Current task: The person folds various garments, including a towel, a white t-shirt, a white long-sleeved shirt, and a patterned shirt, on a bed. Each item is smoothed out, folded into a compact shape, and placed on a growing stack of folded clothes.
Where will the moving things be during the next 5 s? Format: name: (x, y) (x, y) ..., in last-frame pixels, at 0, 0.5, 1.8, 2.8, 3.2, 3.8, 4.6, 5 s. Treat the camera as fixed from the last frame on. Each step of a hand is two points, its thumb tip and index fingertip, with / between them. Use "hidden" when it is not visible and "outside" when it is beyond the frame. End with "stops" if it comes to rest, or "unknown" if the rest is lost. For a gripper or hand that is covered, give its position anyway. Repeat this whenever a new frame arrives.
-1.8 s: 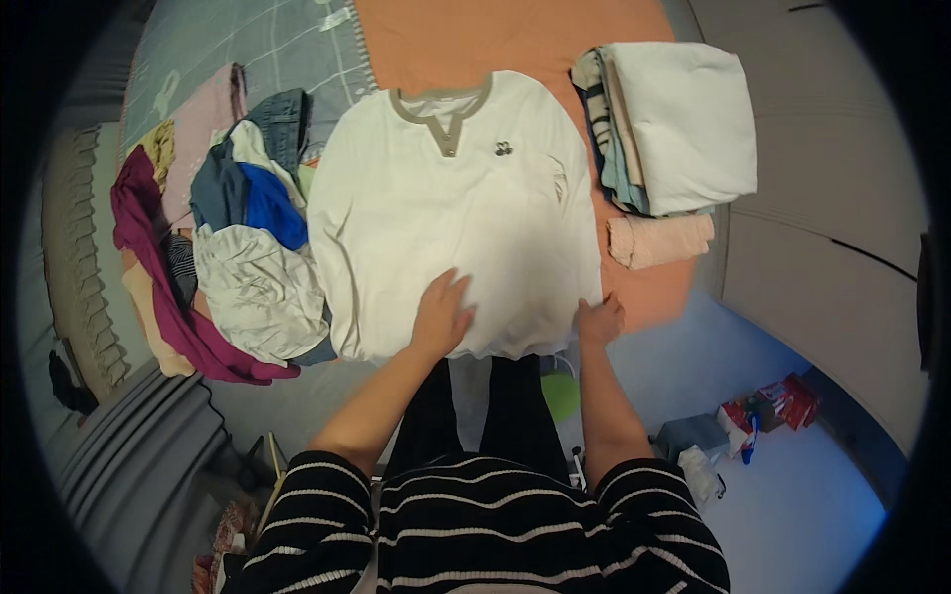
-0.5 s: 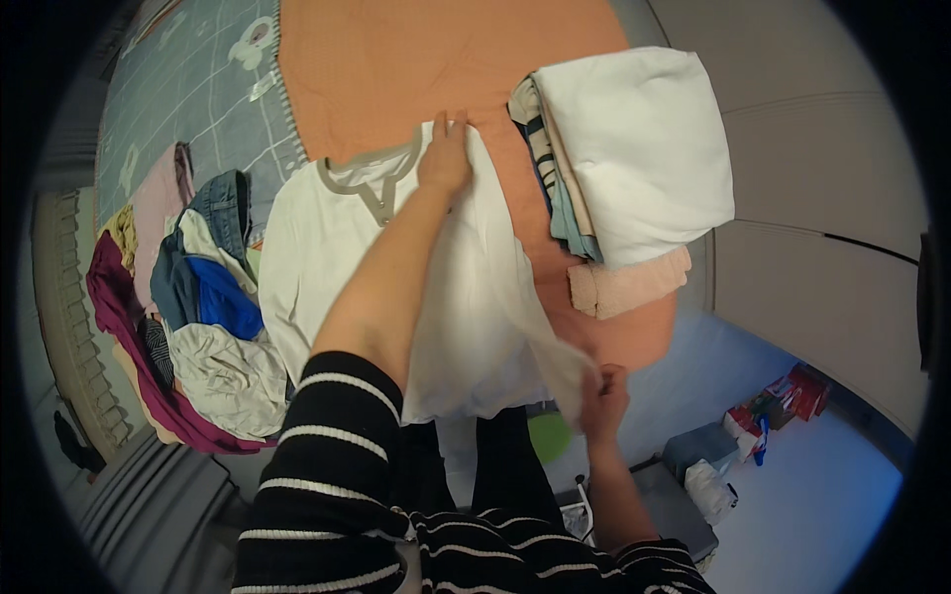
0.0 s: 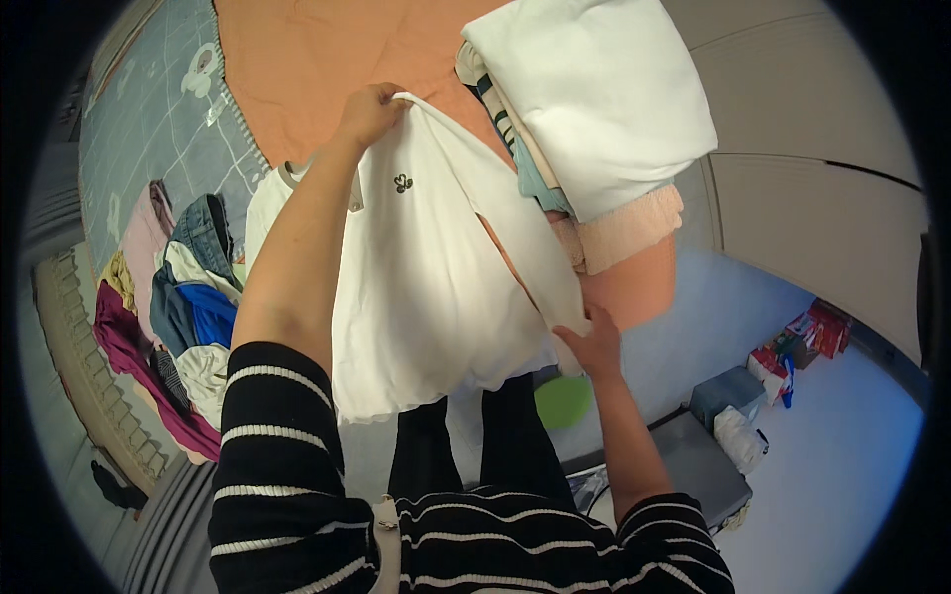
white long-sleeved shirt with tan collar: (421, 260) (398, 276) (363, 297) (355, 297) (354, 301) (358, 314) (365, 302) (345, 296)
left hand: (405, 104)/(405, 100) (382, 95)/(395, 90) (313, 150)/(311, 145) (287, 169)/(286, 165) (283, 157)/(285, 155) (284, 168)/(290, 155) (287, 161)/(280, 138) (334, 339)/(317, 318)
right hand: (561, 330)/(583, 306) (504, 391)/(514, 381) (424, 450)/(427, 443) (435, 409)/(442, 409) (441, 440)/(451, 436) (455, 409)/(458, 405) (454, 412)/(461, 408) (414, 371)/(418, 359)

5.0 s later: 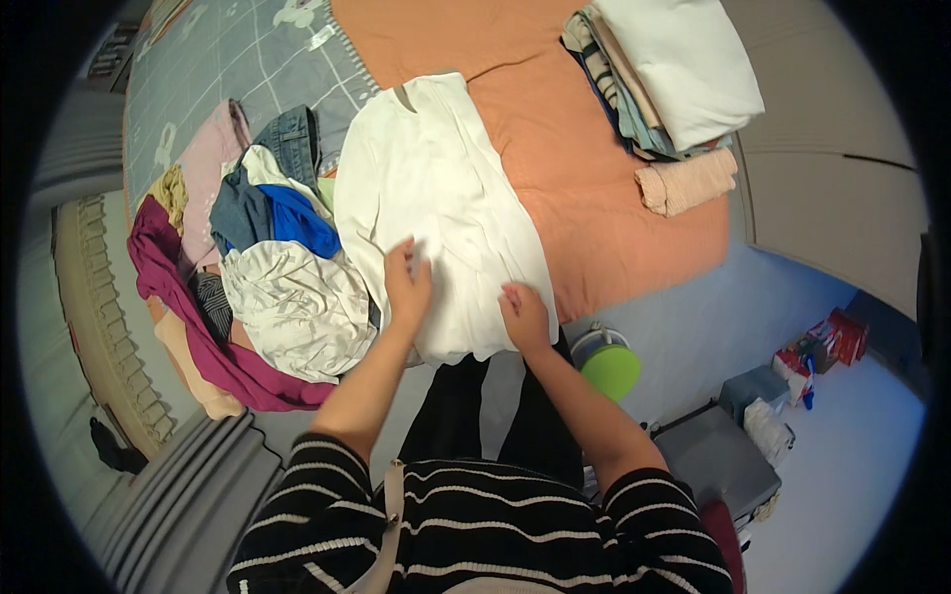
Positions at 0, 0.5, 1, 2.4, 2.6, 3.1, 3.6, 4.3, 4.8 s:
white long-sleeved shirt with tan collar: (441, 217) (435, 225) (428, 233) (466, 226) (462, 233) (466, 228) (475, 222) (468, 219) (466, 212)
left hand: (423, 260)/(407, 237) (410, 338)/(387, 335) (421, 347)/(412, 348) (491, 330)/(479, 330) (486, 339)/(477, 332) (468, 338)/(461, 330) (458, 346)/(454, 343) (487, 303)/(468, 279) (407, 139)/(394, 142)
right hand: (502, 301)/(506, 290) (427, 225)/(427, 216) (350, 153)/(366, 141) (489, 276)/(506, 268) (481, 279)/(495, 274) (509, 315)/(510, 315) (517, 305)/(524, 303) (503, 270)/(507, 258) (436, 113)/(448, 102)

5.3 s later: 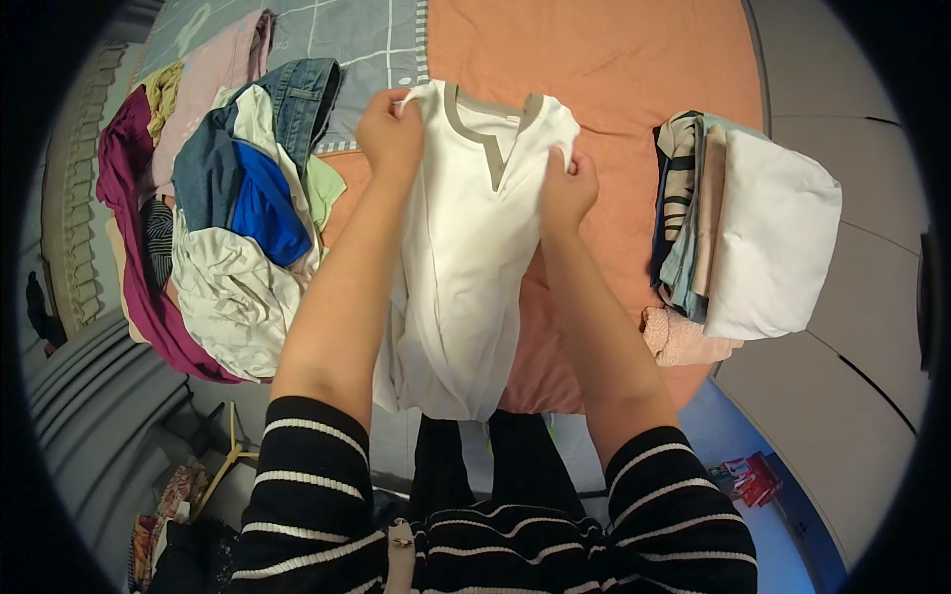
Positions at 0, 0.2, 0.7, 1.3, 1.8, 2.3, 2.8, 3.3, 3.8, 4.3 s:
white long-sleeved shirt with tan collar: (465, 252) (461, 252) (454, 254) (449, 265) (448, 300) (446, 304) (457, 274) (450, 273) (447, 296) (450, 272)
left hand: (412, 104)/(409, 97) (394, 102)/(386, 92) (460, 285)/(459, 240) (415, 379)/(399, 366) (459, 401)/(462, 381) (459, 415)/(465, 404) (466, 428)/(456, 417) (421, 360)/(410, 360) (404, 352)/(423, 345) (375, 258)/(357, 248)
right hand: (555, 150)/(562, 149) (511, 138)/(518, 131) (464, 261)/(471, 216) (470, 374)/(480, 372) (475, 402)/(470, 399) (477, 389)/(473, 384) (488, 379)/(489, 380) (451, 391)/(463, 375) (436, 385)/(438, 379) (445, 397)/(447, 389)

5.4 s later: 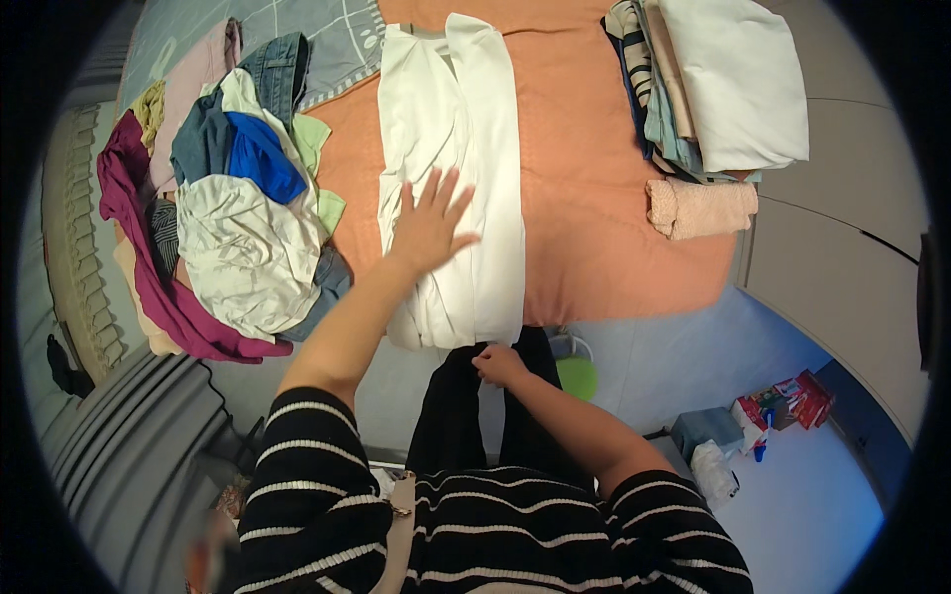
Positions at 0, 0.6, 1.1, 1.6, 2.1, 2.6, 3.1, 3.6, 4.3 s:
white long-sleeved shirt with tan collar: (453, 186) (457, 195) (457, 227) (450, 178) (455, 176) (455, 178) (465, 267) (448, 219) (448, 190)
left hand: (472, 235)/(466, 185) (427, 322)/(411, 311) (429, 364)/(427, 348) (397, 263)/(387, 268) (415, 255)/(417, 258) (410, 256)/(413, 254) (430, 348)/(433, 341) (389, 262)/(380, 265) (400, 199)/(373, 205)
right hand: (472, 360)/(478, 365) (493, 337)/(497, 326) (515, 356)/(515, 341) (521, 269)/(525, 270) (515, 247)/(552, 229) (525, 242)/(545, 243) (533, 339)/(536, 341) (512, 256)/(527, 238) (514, 184)/(532, 171)

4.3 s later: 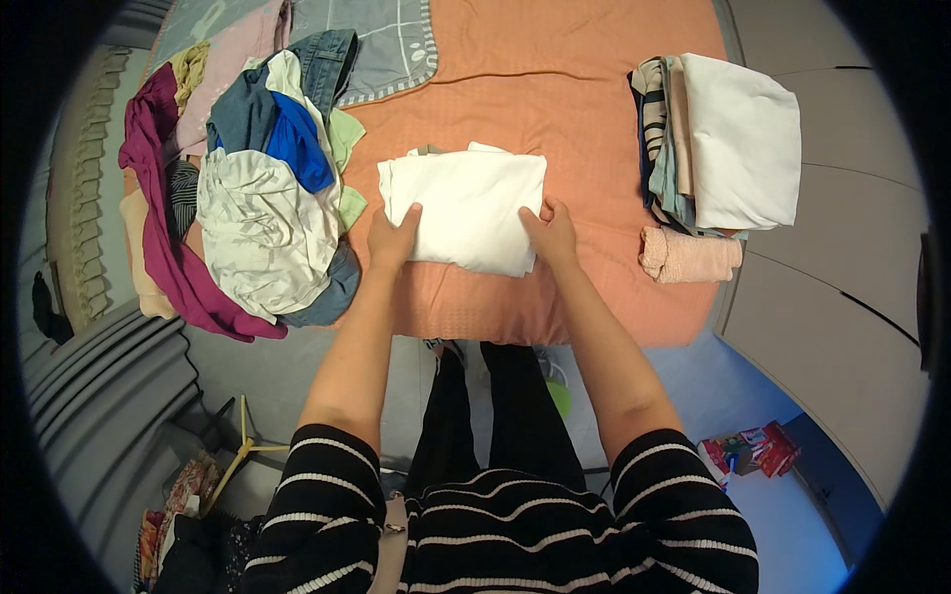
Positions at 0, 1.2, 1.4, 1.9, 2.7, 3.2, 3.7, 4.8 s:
white long-sleeved shirt with tan collar: (464, 208) (759, 214) (797, 147) (744, 146) (750, 137) (748, 139) (745, 144) (754, 152)
left hand: (419, 209)/(390, 209) (713, 86)/(702, 99) (747, 20)/(687, 11) (674, 199)/(631, 167) (564, 241)/(541, 208) (673, 213)/(675, 165) (730, 183)/(733, 138) (731, 189)/(740, 144)
right hand: (524, 212)/(541, 203) (778, 294)/(769, 246) (785, 206)/(770, 187) (731, 232)/(723, 237) (726, 156)/(758, 131) (759, 126)/(771, 114) (747, 113)/(752, 115) (788, 190)/(813, 194)

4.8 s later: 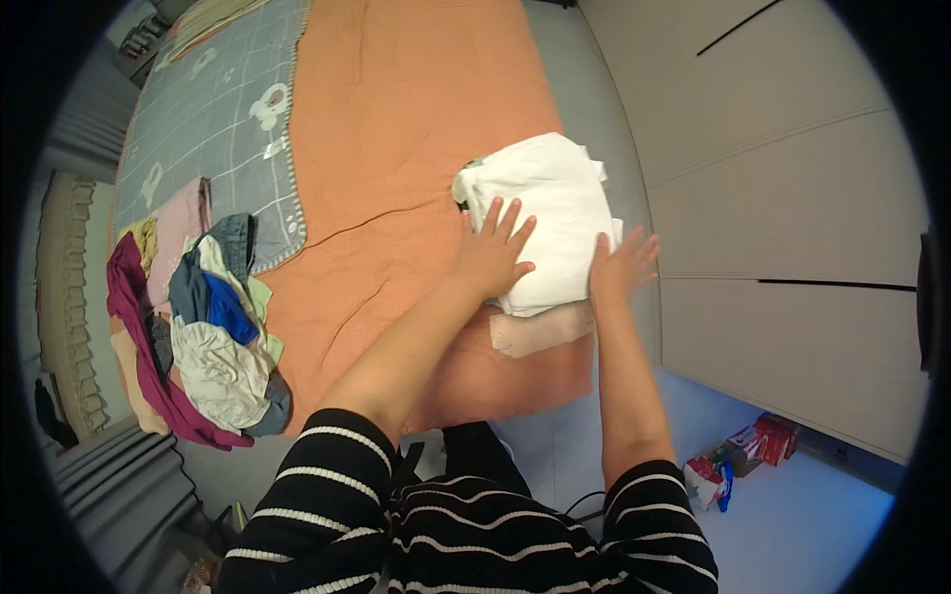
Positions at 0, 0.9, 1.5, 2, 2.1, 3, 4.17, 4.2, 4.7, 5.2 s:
white and grey patterned shirt: (220, 371) (228, 360) (178, 412) (267, 509) (309, 494) (281, 439) (235, 469) (230, 462) (280, 448) (306, 484)
left hand: (531, 265)/(531, 220) (215, 357)/(205, 361) (260, 493)/(262, 483) (217, 385)/(298, 391) (238, 392)/(312, 402) (230, 428)/(262, 405) (127, 487)/(142, 481) (116, 481)/(129, 476) (213, 384)/(191, 352) (242, 395)/(250, 388)
right hand: (603, 234)/(639, 222) (330, 455)/(326, 430) (264, 401)/(253, 403) (277, 516)/(239, 477) (299, 533)/(263, 512) (336, 421)/(330, 396) (322, 428)/(316, 407) (331, 421)/(326, 402) (309, 440)/(300, 418) (331, 450)/(334, 431)

